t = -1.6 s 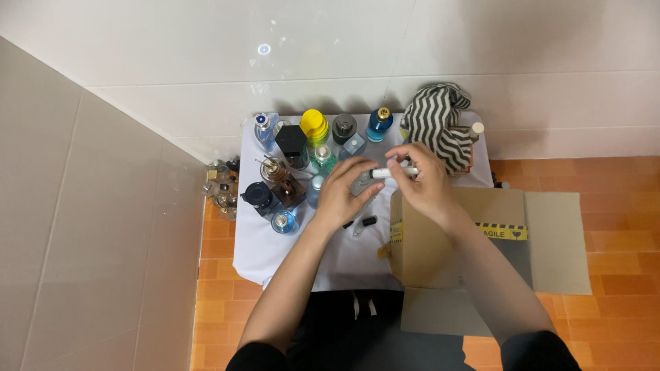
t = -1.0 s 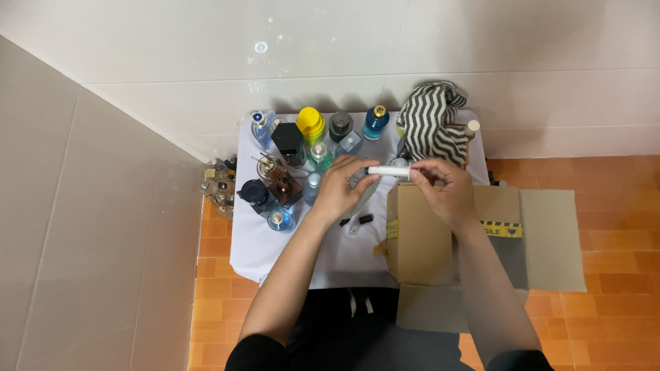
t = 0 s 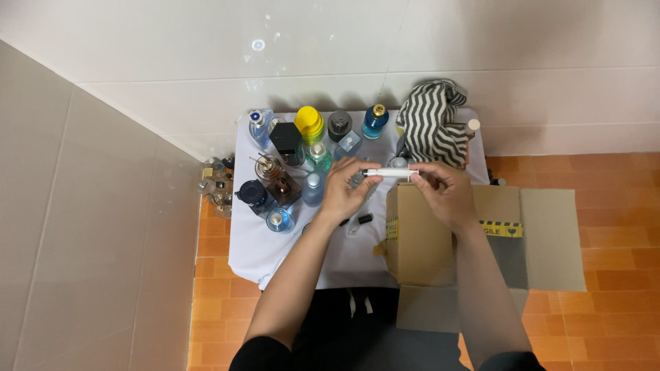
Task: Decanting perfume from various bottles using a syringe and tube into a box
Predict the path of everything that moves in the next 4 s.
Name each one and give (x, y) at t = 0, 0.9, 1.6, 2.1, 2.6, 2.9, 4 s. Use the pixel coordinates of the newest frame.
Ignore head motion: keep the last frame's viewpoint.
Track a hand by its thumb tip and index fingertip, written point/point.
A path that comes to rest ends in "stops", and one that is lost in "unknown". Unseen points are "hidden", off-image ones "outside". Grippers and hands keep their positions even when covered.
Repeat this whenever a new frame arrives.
plastic syringe with clear tube: (390, 172) (395, 173) (403, 173) (407, 174) (406, 174) (408, 175) (410, 179)
right hand: (411, 177)/(411, 168) (421, 176)/(422, 166) (430, 177)/(431, 168) (434, 178)/(436, 169) (437, 180)/(440, 172) (445, 181)/(447, 174) (443, 188)/(444, 179)

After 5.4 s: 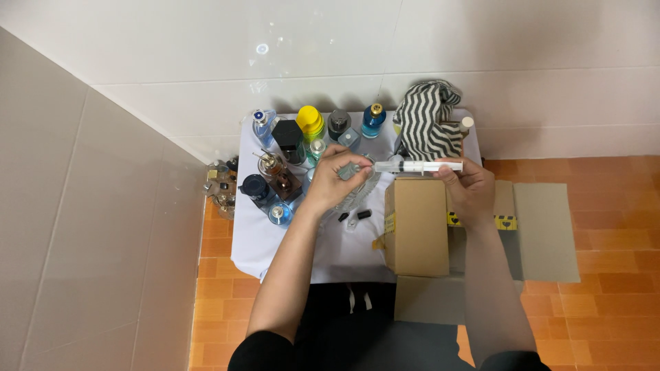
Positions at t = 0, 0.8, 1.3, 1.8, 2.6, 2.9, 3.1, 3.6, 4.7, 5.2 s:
plastic syringe with clear tube: (417, 166) (421, 178) (421, 180) (422, 179) (431, 165) (433, 156) (434, 154) (434, 159) (441, 167) (441, 176)
left hand: (369, 171)/(370, 165) (372, 174)/(371, 167) (372, 179)/(370, 171) (374, 180)/(373, 170) (377, 177)/(376, 164) (375, 167)/(376, 159) (375, 160)/(376, 154) (377, 163)/(378, 156) (383, 170)/(385, 165) (386, 173)/(386, 168)
right hand: (440, 165)/(438, 161) (424, 180)/(415, 159) (422, 173)/(415, 167) (417, 173)/(412, 167) (434, 160)/(438, 144) (446, 150)/(445, 135) (448, 149)/(449, 132) (439, 154)/(440, 143) (450, 162)/(446, 148) (430, 178)/(429, 167)

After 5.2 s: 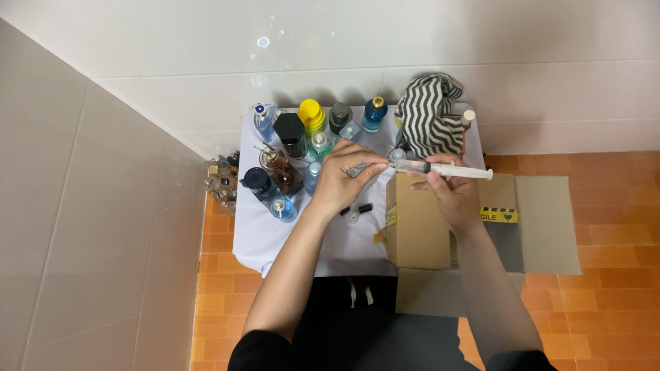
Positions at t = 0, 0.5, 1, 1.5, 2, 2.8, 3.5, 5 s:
plastic syringe with clear tube: (442, 169) (443, 173) (447, 177) (446, 184) (447, 188) (496, 190) (502, 195) (487, 201)
left hand: (387, 166)/(387, 161) (389, 170)/(390, 166) (393, 174)/(394, 171) (395, 180)/(393, 177) (395, 187)/(396, 182) (361, 155)/(364, 154) (362, 174)/(360, 169) (359, 199)/(358, 198)
right hand: (431, 172)/(430, 160) (431, 176)/(429, 165) (438, 178)/(435, 167) (438, 186)/(436, 176) (440, 189)/(436, 180) (494, 192)/(489, 184) (504, 195)/(495, 192) (517, 206)/(491, 202)

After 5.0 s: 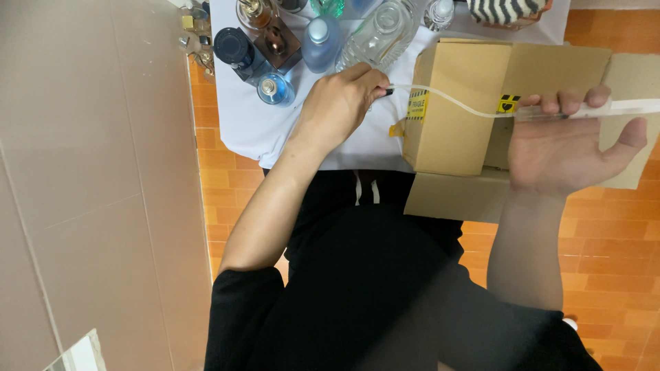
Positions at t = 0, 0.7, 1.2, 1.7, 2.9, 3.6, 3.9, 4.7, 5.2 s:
plastic syringe with clear tube: (588, 109) (614, 101) (628, 108) (641, 108) (619, 87) (636, 94) (592, 91) (603, 98) (602, 97)
small clear glass vial: hidden hidden hidden (391, 103) (369, 94) (358, 90) (365, 89) (370, 90) (373, 91)
left hand: (381, 88)/(380, 87) (374, 108)/(380, 110) (381, 117)/(388, 104) (394, 115)/(397, 81) (354, 62)/(372, 19) (344, 56)/(359, 16) (351, 61)/(365, 22) (357, 60)/(373, 22) (360, 61)/(376, 24)
right hand: (636, 121)/(591, 109) outside/(600, 113) outside/(619, 115) outside/(634, 119) outside/(607, 106) outside/(621, 107) outside/(583, 111) outside/(599, 116) outside/(598, 120)

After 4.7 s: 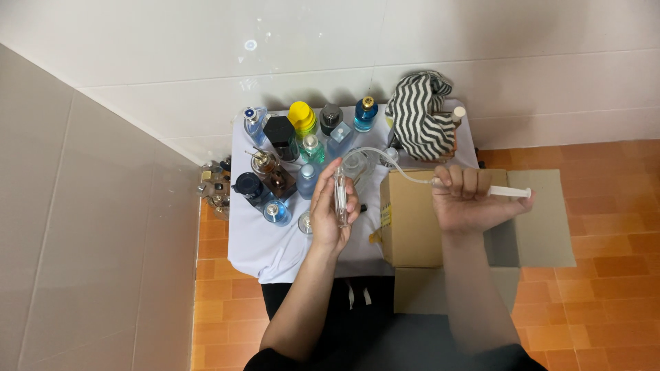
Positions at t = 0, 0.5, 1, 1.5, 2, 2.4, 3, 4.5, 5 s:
plastic syringe with clear tube: (481, 189) (480, 188) (479, 189) (478, 190) (473, 188) (471, 185) (469, 180) (458, 182) (460, 183)
right hand: (534, 194)/(484, 199) (531, 192)/(485, 202) (528, 190)/(484, 201) (528, 191)/(485, 202) (520, 190)/(482, 200) (519, 185)/(481, 197) (518, 174)/(480, 191) (501, 172)/(472, 191) (502, 173)/(475, 191)

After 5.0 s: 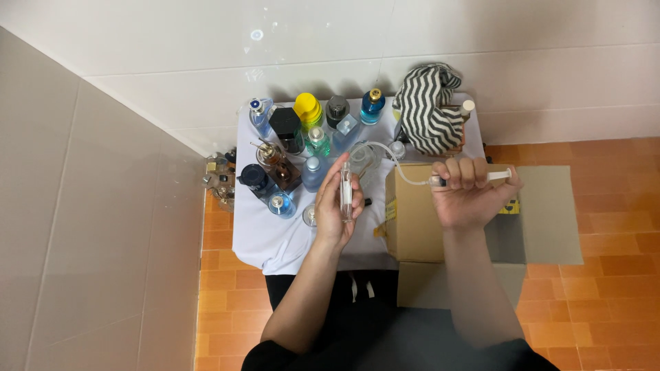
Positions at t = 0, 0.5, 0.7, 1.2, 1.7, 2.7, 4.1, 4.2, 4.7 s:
plastic syringe with clear tube: (469, 178) (466, 180) (467, 181) (472, 183) (472, 182) (472, 187) (474, 176) (476, 176) (511, 168)
small clear glass vial: (346, 192) (333, 191) (334, 193) (342, 196) (343, 195) (348, 199) (338, 196) (338, 196) (344, 196)
left hand: (338, 175)/(345, 154) (323, 173)/(329, 152) (323, 176)/(329, 155) (333, 180)/(340, 159) (335, 178)/(342, 159) (339, 182)/(348, 162) (328, 175)/(344, 163) (328, 176)/(344, 164) (337, 177)/(353, 164)
right hand: (512, 168)/(484, 187) (506, 170)/(482, 189) (506, 171)/(483, 190) (512, 173)/(488, 192) (511, 171)/(491, 190) (509, 177)/(489, 194) (461, 182)/(478, 167) (465, 179)/(479, 168) (509, 172)/(513, 167)

